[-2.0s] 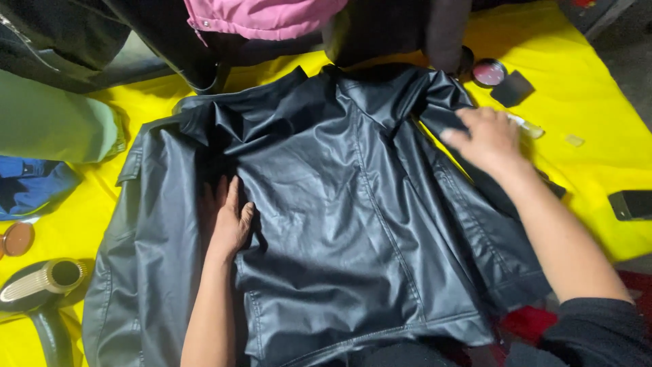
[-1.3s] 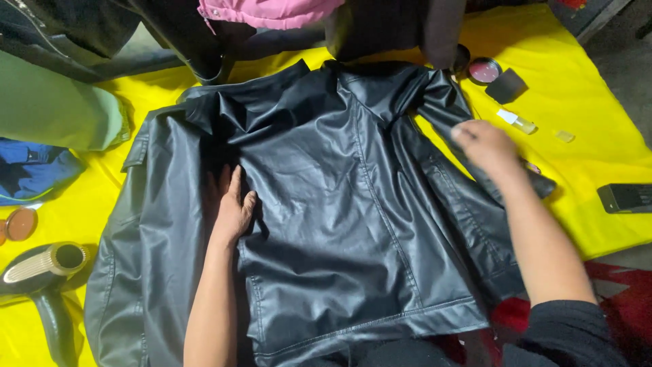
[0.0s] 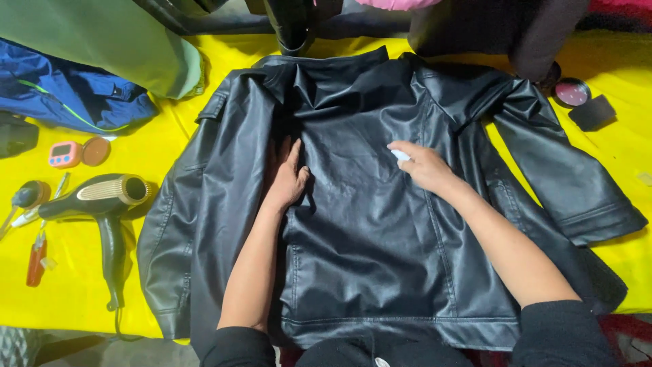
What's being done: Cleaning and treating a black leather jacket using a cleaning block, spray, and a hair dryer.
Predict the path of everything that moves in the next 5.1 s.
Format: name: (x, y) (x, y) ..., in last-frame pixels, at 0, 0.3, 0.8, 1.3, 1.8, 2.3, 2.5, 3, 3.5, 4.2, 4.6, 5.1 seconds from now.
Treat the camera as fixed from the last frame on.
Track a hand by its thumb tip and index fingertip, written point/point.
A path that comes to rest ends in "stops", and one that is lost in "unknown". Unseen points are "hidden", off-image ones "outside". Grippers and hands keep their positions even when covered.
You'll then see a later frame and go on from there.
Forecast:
small white spray bottle: (402, 156) (354, 160) (384, 115) (321, 137) (379, 126) (364, 179) (339, 174) (408, 171) (409, 178) (348, 183) (402, 151) (444, 187)
left hand: (305, 167)/(298, 133) (303, 165)/(296, 126) (303, 168)/(297, 136) (300, 168)/(294, 130) (303, 167)/(296, 134) (301, 167)/(294, 131) (299, 166)/(292, 128) (302, 160)/(293, 131) (329, 232)/(317, 189) (336, 240)/(310, 187) (334, 240)/(305, 186) (334, 233)/(321, 203)
right hand: (401, 159)/(393, 137) (354, 169)/(345, 148) (379, 124)/(385, 103) (320, 148)/(314, 129) (377, 131)/(382, 113) (364, 179)/(358, 159) (336, 184)/(333, 162) (403, 171)/(407, 153) (400, 179)/(406, 160) (340, 193)/(338, 173) (385, 154)/(395, 141) (435, 182)/(444, 170)

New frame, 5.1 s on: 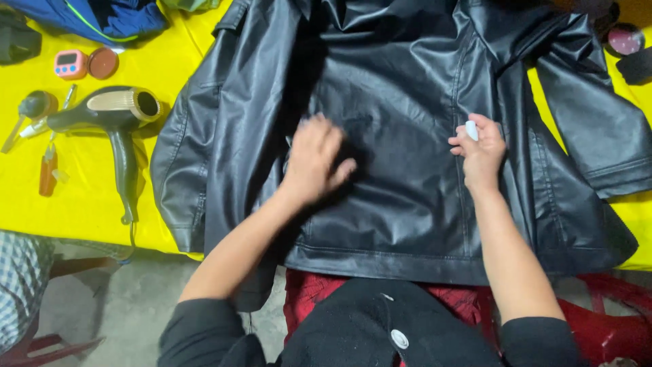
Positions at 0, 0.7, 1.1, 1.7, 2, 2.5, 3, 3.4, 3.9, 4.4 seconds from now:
small white spray bottle: (472, 131) (467, 129) (463, 132) (455, 134) (435, 121) (357, 116) (439, 111) (470, 133) (341, 133) (420, 114)
left hand: (352, 168)/(342, 134) (344, 233)/(346, 217) (348, 234)/(346, 217) (349, 180)/(327, 128) (349, 183)/(326, 125) (350, 183)/(319, 122) stops
right hand: (460, 128)/(472, 115) (457, 131)/(465, 115) (452, 134)/(460, 117) (440, 136)/(454, 117) (422, 128)/(426, 110) (348, 124)/(348, 109) (425, 118)/(433, 99) (456, 132)/(464, 119) (336, 141)/(337, 120) (406, 128)/(414, 104)

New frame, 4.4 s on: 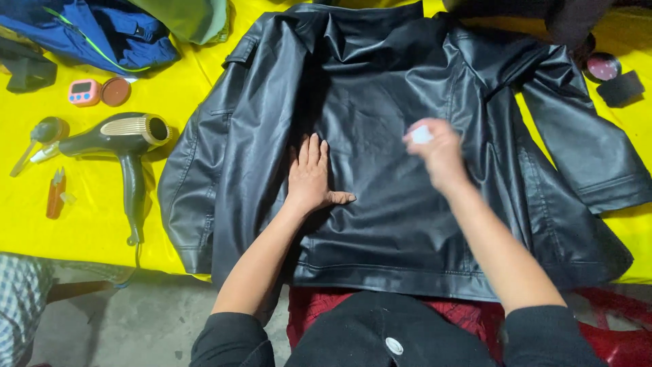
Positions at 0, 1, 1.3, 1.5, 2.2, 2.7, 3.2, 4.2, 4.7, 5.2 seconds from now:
small white spray bottle: (421, 136) (366, 141) (363, 136) (447, 111) (468, 166) (464, 167) (465, 166) (463, 81) (450, 78) (411, 95)
left hand: (353, 203)/(323, 146) (358, 205)/(329, 148) (356, 205)/(329, 149) (356, 205)/(329, 149) (357, 207)/(332, 151) (432, 190)/(432, 144) (404, 178)/(391, 129) (403, 182)/(388, 131) (404, 179)/(388, 129) (319, 112)/(311, 109)
right hand: (408, 149)/(415, 127) (355, 154)/(353, 137) (357, 146)/(361, 128) (427, 116)/(438, 103) (458, 170)/(462, 154) (452, 169)/(459, 154) (451, 169)/(458, 152) (448, 88)/(456, 70) (439, 86)/(443, 68) (399, 103)/(401, 88)

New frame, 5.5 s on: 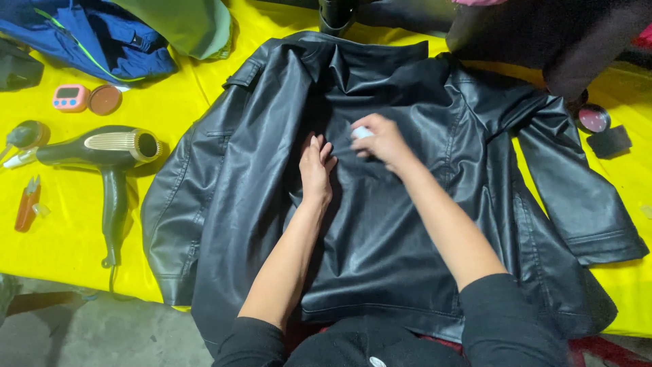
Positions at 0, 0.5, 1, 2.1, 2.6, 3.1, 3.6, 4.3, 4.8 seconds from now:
small white spray bottle: (363, 134) (447, 108) (435, 143) (431, 176) (447, 205) (370, 197) (345, 187) (448, 204) (458, 166)
left hand: (312, 138)/(313, 135) (314, 138)/(315, 133) (314, 140)/(319, 134) (309, 141)/(321, 135) (352, 152)/(342, 136) (344, 237)/(328, 182) (346, 241)/(321, 178) stops
right hand: (356, 143)/(355, 126) (431, 114)/(442, 99) (426, 149)/(428, 133) (416, 186)/(421, 164) (436, 208)/(439, 193) (364, 202)/(357, 189) (343, 194)/(340, 174) (434, 211)/(435, 193) (443, 170)/(448, 155)

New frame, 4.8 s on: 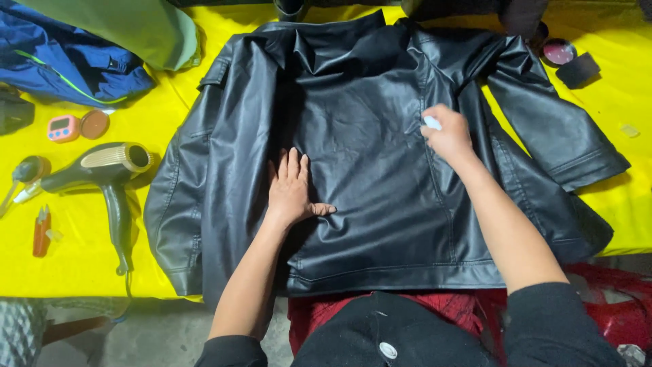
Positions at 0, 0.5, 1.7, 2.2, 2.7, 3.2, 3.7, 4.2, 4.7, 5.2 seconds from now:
small white spray bottle: (433, 123) (394, 93) (416, 142) (416, 155) (416, 169) (414, 57) (453, 84) (447, 121) (440, 160) (401, 83)
black leather jacket: (359, 153) (359, 153) (364, 162) (364, 188) (365, 186) (364, 179) (359, 180) (358, 171) (357, 165) (352, 169)
left hand: (334, 214)/(304, 158) (334, 214)/(305, 158) (311, 177)/(309, 168) (317, 199)/(310, 196) (334, 115)/(332, 98) (328, 137)/(313, 95) (336, 127)/(321, 105) (377, 67)/(375, 51) (393, 78)/(372, 43) (316, 149)/(303, 99)
right hand: (420, 131)/(421, 116) (387, 100)/(392, 84) (414, 149)/(408, 135) (427, 176)/(414, 158) (421, 189)/(407, 169) (405, 64)/(410, 40) (444, 92)/(455, 73) (415, 150)/(415, 116) (438, 167)/(429, 157) (392, 89)/(391, 56)

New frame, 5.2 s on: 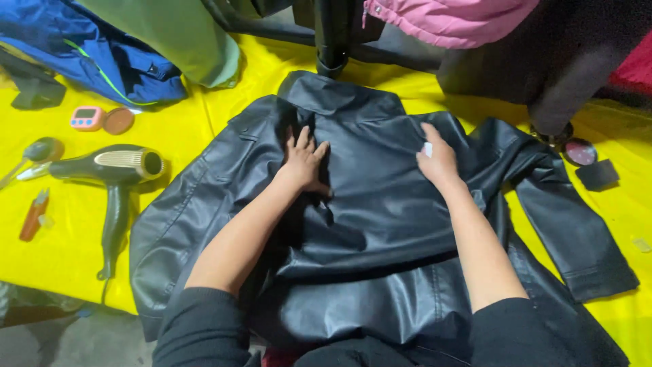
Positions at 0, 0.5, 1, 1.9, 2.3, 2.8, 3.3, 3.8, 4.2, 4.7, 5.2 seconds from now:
small white spray bottle: (428, 150) (407, 173) (385, 182) (430, 174) (457, 177) (435, 167) (439, 173) (393, 145) (415, 130) (422, 134) (353, 142)
black leather jacket: (365, 230) (356, 228) (346, 229) stops
left hand: (331, 197)/(329, 145) (340, 212)/(335, 163) (341, 227)/(328, 170) (341, 226)/(328, 168) (338, 227)/(328, 168) (339, 228)/(329, 168) (342, 227)/(330, 168) (340, 228)/(329, 168) (340, 228)/(328, 169) (340, 229)/(332, 172) (342, 231)/(343, 177)
right hand: (418, 153)/(423, 122) (396, 179)/(401, 155) (379, 186)/(378, 169) (419, 179)/(426, 164) (443, 183)/(447, 163) (417, 175)/(425, 163) (421, 181)/(430, 165) (379, 152)/(382, 137) (399, 133)/(409, 121) (412, 135)/(420, 122) (348, 146)/(346, 131)

